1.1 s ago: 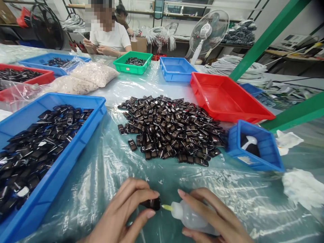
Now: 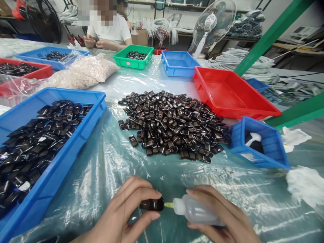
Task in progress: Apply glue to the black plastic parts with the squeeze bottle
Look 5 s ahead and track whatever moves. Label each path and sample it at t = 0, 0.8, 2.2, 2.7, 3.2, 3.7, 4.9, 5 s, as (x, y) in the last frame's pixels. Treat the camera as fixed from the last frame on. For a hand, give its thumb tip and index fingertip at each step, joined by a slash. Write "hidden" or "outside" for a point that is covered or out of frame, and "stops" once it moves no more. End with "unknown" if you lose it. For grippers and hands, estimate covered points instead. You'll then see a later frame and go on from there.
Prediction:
translucent squeeze bottle with yellow nozzle: (196, 210) (197, 208) (198, 207) (208, 185) (207, 168) stops
black plastic part: (153, 204) (152, 200) (155, 199) (143, 179) (141, 175) (148, 188) hidden hidden
left hand: (156, 210)/(162, 199) (153, 205)/(161, 193) (150, 202)/(162, 192) (142, 184)/(148, 173) (142, 178)/(145, 170) (147, 189)/(152, 182) unknown
right hand: (192, 216)/(186, 193) (190, 215)/(185, 192) (196, 215)/(188, 193) (201, 189)/(201, 174) (188, 191)/(186, 181) (166, 182)/(166, 188) (203, 201)/(206, 206) unknown

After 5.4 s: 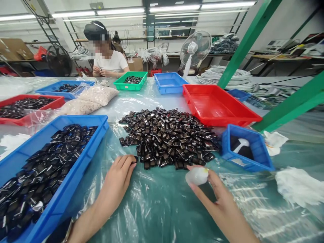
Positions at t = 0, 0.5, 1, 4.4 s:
translucent squeeze bottle with yellow nozzle: (197, 176) (195, 183) (187, 202) (187, 207)
black plastic part: (135, 159) (146, 206) (146, 203) (151, 210)
left hand: (135, 163)/(139, 162) (147, 200)/(151, 211) (150, 204)/(155, 206) (152, 214)/(158, 202)
right hand: (192, 180)/(194, 166) (191, 187)/(190, 175) (184, 208)/(178, 189) (199, 213)/(178, 197)

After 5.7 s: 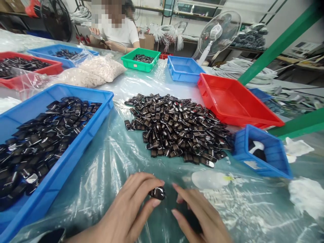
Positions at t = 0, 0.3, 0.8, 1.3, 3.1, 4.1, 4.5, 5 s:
translucent squeeze bottle with yellow nozzle: (209, 180) (209, 180) (209, 180) (209, 180) (209, 180) (209, 180) (200, 183) (199, 200)
black plastic part: (157, 193) (160, 199) (162, 200) (160, 200) hidden hidden hidden hidden
black plastic part: hidden hidden hidden hidden hidden (152, 161) (152, 190) (155, 179)
left hand: (155, 197)/(165, 187) (158, 201)/(169, 189) (158, 204)/(170, 192) (153, 195)/(161, 209) unknown

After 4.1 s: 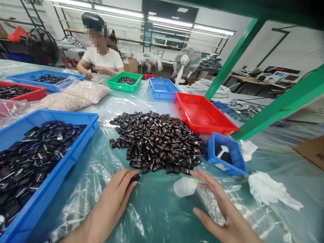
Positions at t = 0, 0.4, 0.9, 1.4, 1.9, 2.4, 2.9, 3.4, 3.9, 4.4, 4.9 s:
translucent squeeze bottle with yellow nozzle: (185, 186) (178, 192) (178, 208) (177, 207) (178, 209) (178, 209) (178, 209) (178, 207) stops
black plastic part: (135, 178) (136, 208) (138, 195) (140, 199) (143, 208) (143, 210) (141, 208) (143, 203) stops
left hand: (136, 182)/(140, 172) (142, 203)/(138, 217) (135, 197)/(146, 192) (138, 204)/(148, 193) (143, 212)/(152, 200) (144, 215)/(151, 203) (144, 212)/(151, 197) (143, 206)/(150, 189) (144, 209)/(153, 196) (143, 211)/(151, 202) (140, 209)/(148, 195)
right hand: (196, 196)/(196, 170) (176, 195)/(174, 181) (174, 214)/(172, 196) (174, 213)/(170, 196) (177, 214)/(170, 199) (177, 215)/(171, 201) (176, 218)/(170, 201) (175, 214)/(170, 198) (178, 214)/(170, 199) (178, 214)/(171, 198) (176, 213)/(173, 195)

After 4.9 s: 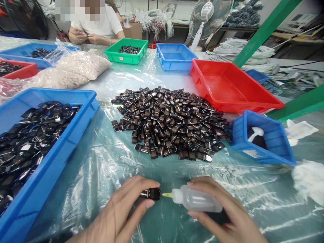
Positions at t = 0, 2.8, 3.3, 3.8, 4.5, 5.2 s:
translucent squeeze bottle with yellow nozzle: (196, 199) (206, 176) (206, 176) (206, 176) (192, 204) (191, 206)
black plastic part: (142, 148) hidden (127, 164) (127, 185) (140, 193) (146, 205)
left hand: (149, 199)/(158, 184) (145, 171)/(149, 150) (134, 167)/(134, 159) (137, 178)/(135, 191) (144, 198)/(152, 185) (151, 210)/(161, 196)

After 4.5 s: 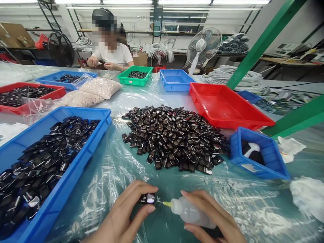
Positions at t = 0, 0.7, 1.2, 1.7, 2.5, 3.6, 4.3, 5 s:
translucent squeeze bottle with yellow nozzle: (193, 211) (192, 213) (193, 214) (194, 213) (196, 211) (203, 198) (204, 186) (204, 186)
black plastic part: (148, 198) (153, 209) (151, 209) (153, 210) (155, 206) (145, 187) (151, 198) (154, 204)
left hand: (151, 202)/(158, 191) (158, 213)/(165, 202) (159, 215)/(162, 203) (160, 217)/(164, 204) (151, 209)/(161, 195) (144, 192)/(152, 178) (148, 202)/(159, 190) (149, 209)/(162, 196)
right hand: (186, 219)/(179, 195) (190, 219)/(178, 199) (194, 222)/(180, 201) unknown

